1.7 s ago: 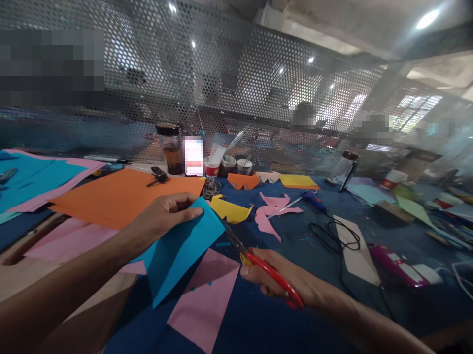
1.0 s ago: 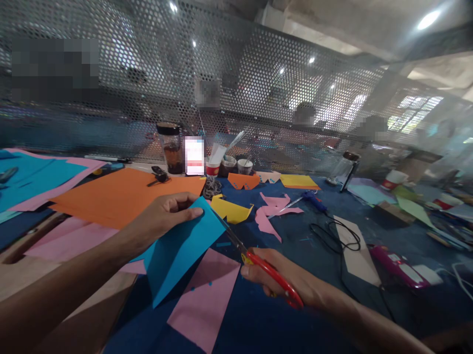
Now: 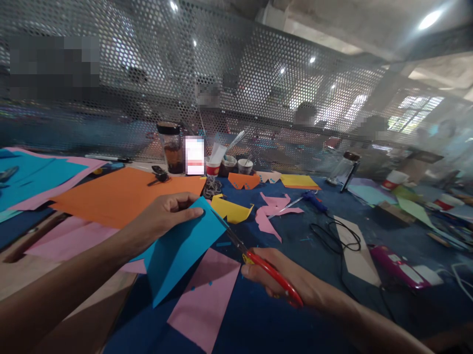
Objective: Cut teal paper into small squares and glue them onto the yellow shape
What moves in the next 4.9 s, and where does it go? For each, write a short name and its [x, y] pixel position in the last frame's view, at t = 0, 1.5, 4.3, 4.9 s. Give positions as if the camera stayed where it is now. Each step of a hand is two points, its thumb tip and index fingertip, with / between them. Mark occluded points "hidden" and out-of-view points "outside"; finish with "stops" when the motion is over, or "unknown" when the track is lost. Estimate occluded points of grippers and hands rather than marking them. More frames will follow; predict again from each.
right hand: [238, 278]/[262, 283] [238, 275]/[262, 282] [251, 275]/[266, 287] [238, 272]/[259, 278]

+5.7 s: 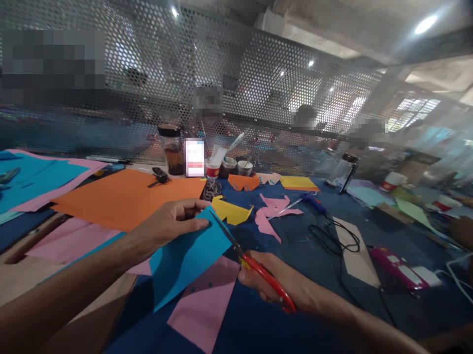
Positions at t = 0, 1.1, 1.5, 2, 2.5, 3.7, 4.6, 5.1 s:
left hand: [212, 224]/[215, 211] [212, 221]/[214, 211] [212, 222]/[213, 211] [212, 222]/[213, 210] [212, 222]/[213, 209] [212, 223]/[214, 210] [211, 218]/[197, 230] [213, 225]/[197, 232]
right hand: [236, 277]/[253, 280] [236, 281]/[257, 285] [236, 280]/[257, 285] [235, 278]/[259, 284] [242, 282]/[262, 283] [246, 279]/[265, 283] [243, 278]/[260, 282] [235, 279]/[254, 284]

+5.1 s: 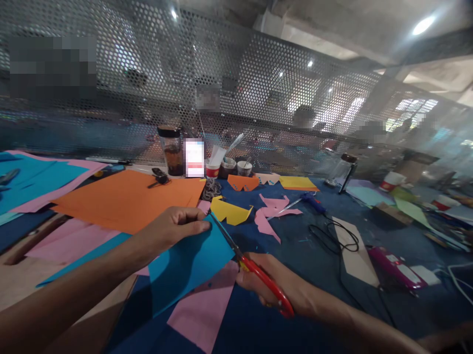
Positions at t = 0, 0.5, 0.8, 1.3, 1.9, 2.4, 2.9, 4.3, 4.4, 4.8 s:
right hand: [235, 279]/[253, 284] [239, 279]/[258, 285] [238, 279]/[255, 286] [235, 282]/[255, 286] [241, 278]/[259, 286] [245, 281]/[261, 285] [245, 290]/[262, 288] [242, 284]/[256, 286] [243, 287]/[256, 287] [243, 280]/[258, 286]

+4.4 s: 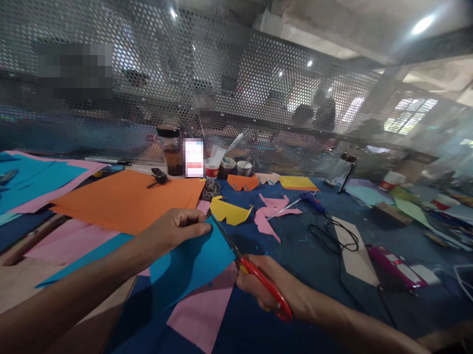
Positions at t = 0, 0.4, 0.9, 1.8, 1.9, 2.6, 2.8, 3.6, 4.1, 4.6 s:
red and yellow scissors: [246, 264] [247, 264] [247, 264] [254, 254] [254, 254] [261, 242] [262, 237] [261, 239] stops
folded teal paper sheet: [184, 265] [185, 265] [185, 265] [181, 256] [181, 256] [129, 238] [126, 240] [113, 248] stops
long teal paper strip: hidden hidden hidden hidden hidden [235, 264] [235, 264] [235, 264] [239, 263] [231, 237]
left hand: [212, 225]/[195, 236] [214, 225]/[195, 235] [214, 224]/[197, 236] [209, 220]/[197, 230] [208, 219]/[197, 230] [173, 195]/[164, 195] unknown
right hand: [243, 287]/[256, 287] [243, 280]/[257, 286] [244, 284]/[259, 287] [242, 273]/[254, 280] [241, 271]/[253, 279] [257, 251]/[267, 253] [261, 244]/[267, 243] [259, 246]/[267, 243] [261, 248]/[266, 237] [263, 252]/[266, 240]

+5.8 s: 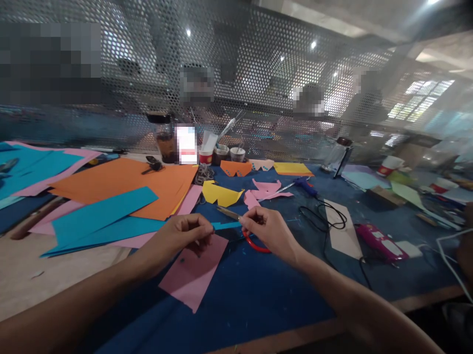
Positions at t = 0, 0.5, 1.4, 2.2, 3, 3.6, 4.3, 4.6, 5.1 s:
long teal paper strip: [227, 226] [225, 224] [219, 224] [216, 228] [219, 257] [214, 257] [208, 255] [207, 249] [205, 243]
left hand: [215, 226]/[210, 238] [214, 222]/[210, 231] [220, 231]/[220, 230] [217, 229]/[213, 239] [225, 241]/[234, 247] [224, 243]/[220, 249] [218, 234]/[212, 236] [213, 228]/[207, 232] [211, 223]/[204, 228]
right hand: [240, 218]/[242, 226] [240, 217]/[242, 225] [235, 221]/[239, 230] [231, 233]/[237, 241] [226, 237]/[229, 237] [228, 230]/[228, 237] [252, 221]/[254, 218] [253, 227]/[261, 224] [255, 228]/[264, 224]

